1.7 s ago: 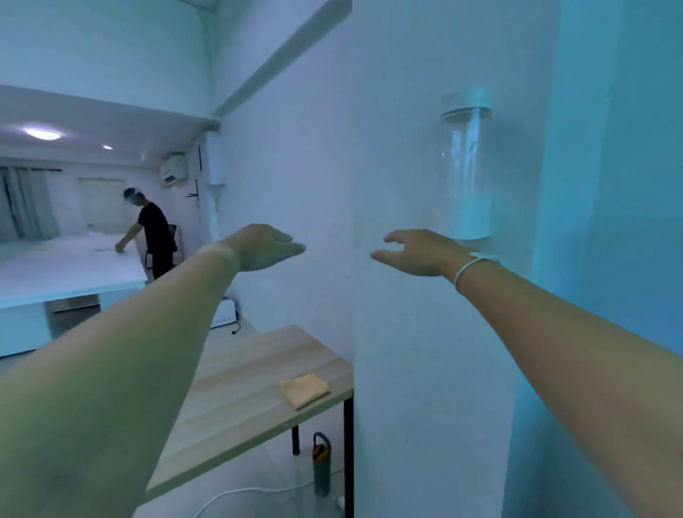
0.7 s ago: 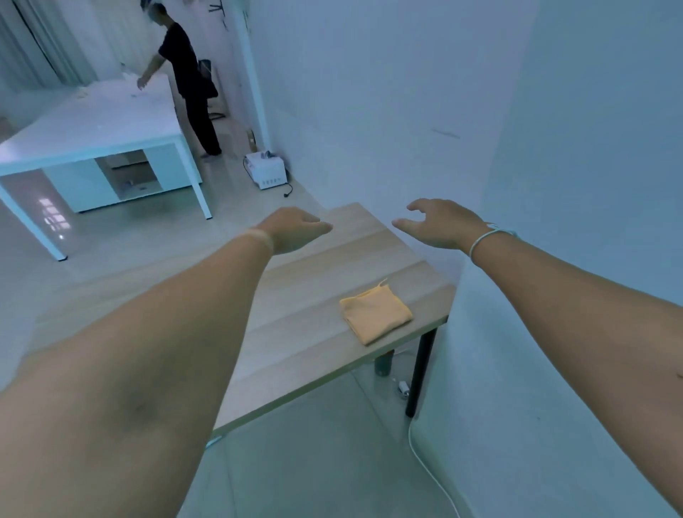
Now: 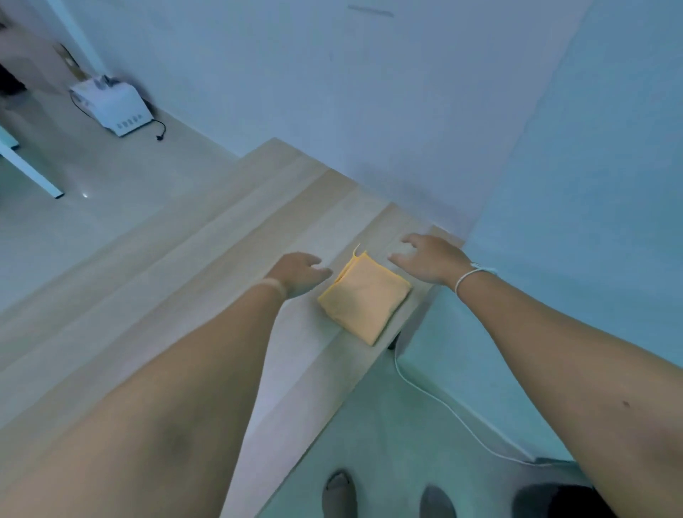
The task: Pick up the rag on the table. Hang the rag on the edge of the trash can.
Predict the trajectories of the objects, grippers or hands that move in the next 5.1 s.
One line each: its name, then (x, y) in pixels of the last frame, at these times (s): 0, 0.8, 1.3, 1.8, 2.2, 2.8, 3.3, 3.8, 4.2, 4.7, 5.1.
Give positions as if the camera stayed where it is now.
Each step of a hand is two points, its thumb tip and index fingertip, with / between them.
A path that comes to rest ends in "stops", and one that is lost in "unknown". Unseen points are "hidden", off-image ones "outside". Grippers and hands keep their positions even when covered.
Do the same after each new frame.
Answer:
yellow-orange rag: (365, 297) (374, 284) (496, 341) outside outside outside outside outside outside outside outside
left hand: (330, 270)/(318, 261) (346, 282)/(353, 275) (453, 321)/(474, 314) outside outside outside outside outside outside outside outside
right hand: (387, 255)/(402, 238) (406, 295)/(407, 293) (527, 372)/(520, 345) outside outside outside outside outside outside outside outside

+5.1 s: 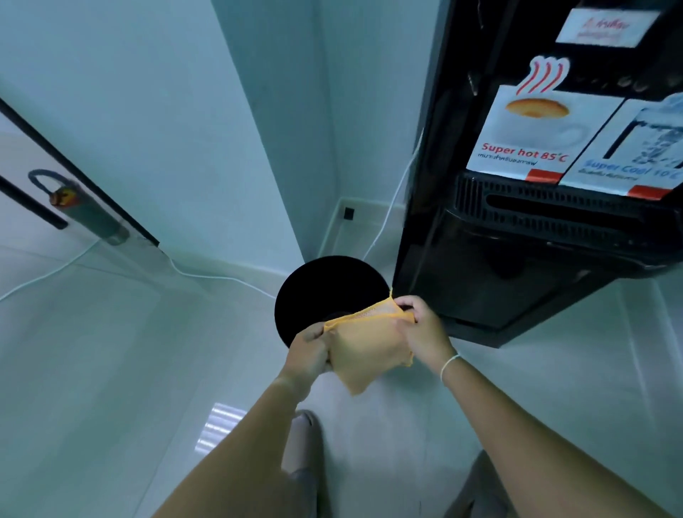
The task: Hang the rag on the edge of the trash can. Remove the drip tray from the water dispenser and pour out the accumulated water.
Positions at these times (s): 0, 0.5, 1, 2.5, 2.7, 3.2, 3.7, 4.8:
yellow-orange rag: (368, 343) (363, 361) stops
black plastic drip tray: (566, 237) (566, 237) (566, 237) (559, 228) (542, 227) (369, 293) (300, 322) (298, 305)
black slotted drip tray grille: (566, 214) (566, 214) (566, 214) (569, 195) (550, 200) (371, 262) (296, 302) hidden
left hand: (331, 337)/(342, 341) (321, 311)/(315, 303) (352, 261)/(348, 251) (458, 174)/(476, 187) (438, 185)/(453, 201) (282, 264)/(297, 271) (231, 296)/(245, 311) (307, 288)/(294, 288)
right hand: (396, 323)/(390, 304) (376, 294)/(381, 277) (426, 268)/(428, 256) (682, 212)/(674, 218) (676, 210)/(660, 222) (460, 257)/(451, 267) (357, 289)/(351, 292) (308, 303)/(306, 304)

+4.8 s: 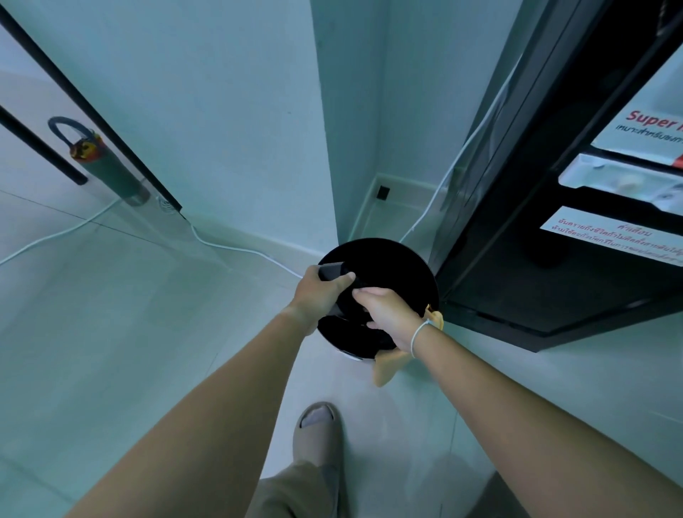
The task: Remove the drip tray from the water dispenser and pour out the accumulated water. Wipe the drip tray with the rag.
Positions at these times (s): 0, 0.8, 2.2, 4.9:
yellow-orange rag: (392, 361) (392, 361) (392, 361) (368, 290)
black plastic drip tray: (339, 290) (351, 296) (305, 281) (333, 308)
black slotted drip tray grille: hidden (367, 301) (394, 275) (436, 356)
left hand: (352, 272)/(335, 270) (360, 278)/(360, 278) (307, 268)/(306, 270) (317, 302)/(327, 301)
right hand: (354, 290)/(348, 290) (361, 284)/(355, 292) (368, 328)/(382, 305) (350, 298)/(342, 277)

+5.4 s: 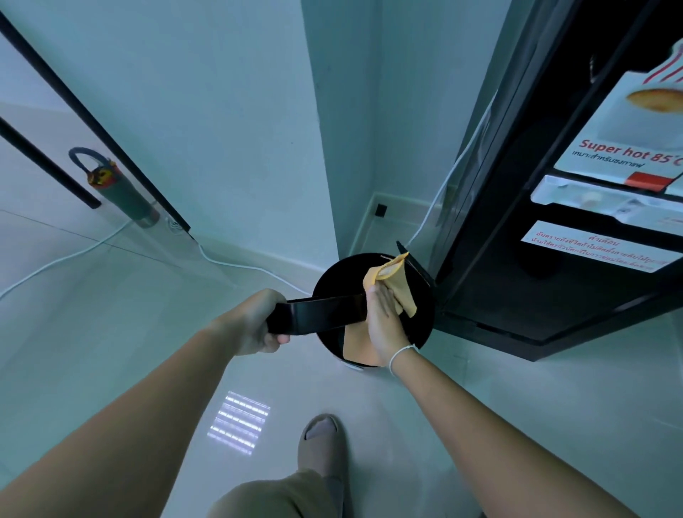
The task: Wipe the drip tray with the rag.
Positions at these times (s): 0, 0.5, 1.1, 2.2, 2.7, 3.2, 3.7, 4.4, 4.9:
yellow-orange rag: (371, 296) (377, 293) (373, 279) (397, 337) (387, 343) (393, 314) (370, 222) (369, 284) (383, 259)
black plastic drip tray: (324, 314) (313, 309) (322, 305) (328, 308) (331, 275) (317, 278) (343, 275) (336, 238) (359, 263)

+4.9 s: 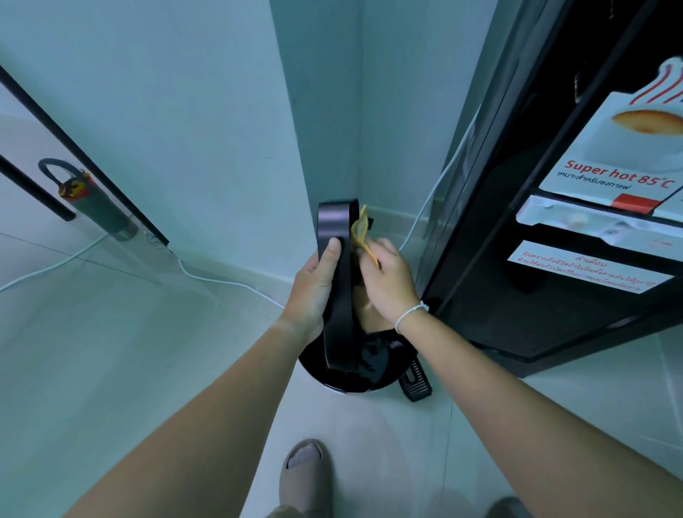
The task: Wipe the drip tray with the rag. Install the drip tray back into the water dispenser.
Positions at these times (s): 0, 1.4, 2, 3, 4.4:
yellow-orange rag: (366, 280) (371, 316) (370, 348) (369, 380) outside
black plastic drip tray: (340, 286) (346, 289) (332, 281) (328, 259) (604, 278)
left hand: (342, 239)/(356, 245) (361, 270)/(351, 248) (325, 235)/(342, 245) (312, 220)/(307, 223) (447, 240)/(459, 250)
right hand: (362, 253)/(350, 254) (369, 266)/(356, 257) (347, 313)/(332, 319) (375, 325)/(359, 328) outside

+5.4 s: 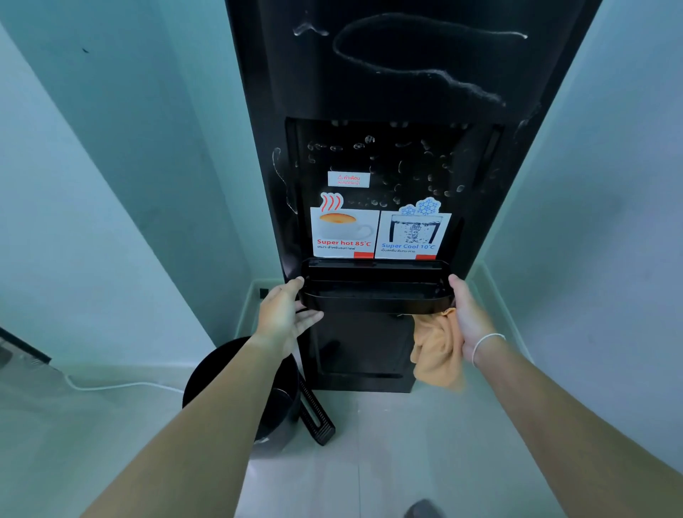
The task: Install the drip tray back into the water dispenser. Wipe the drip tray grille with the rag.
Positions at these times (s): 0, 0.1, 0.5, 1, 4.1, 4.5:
yellow-orange rag: (438, 347) (436, 349) (422, 354) (310, 398) (250, 400) (215, 366)
black slotted drip tray grille: (313, 411) (313, 411) (313, 411) hidden (321, 411) (260, 353)
left hand: (304, 279)/(305, 285) (305, 280)/(305, 285) (294, 279)/(301, 291) (285, 353)/(291, 374) (233, 358)/(237, 369) (188, 318)/(202, 328)
right hand: (445, 275)/(425, 298) (444, 277)/(425, 302) (457, 286)/(414, 306) (317, 364)/(310, 348) (337, 412)/(336, 418) (280, 371)/(276, 372)

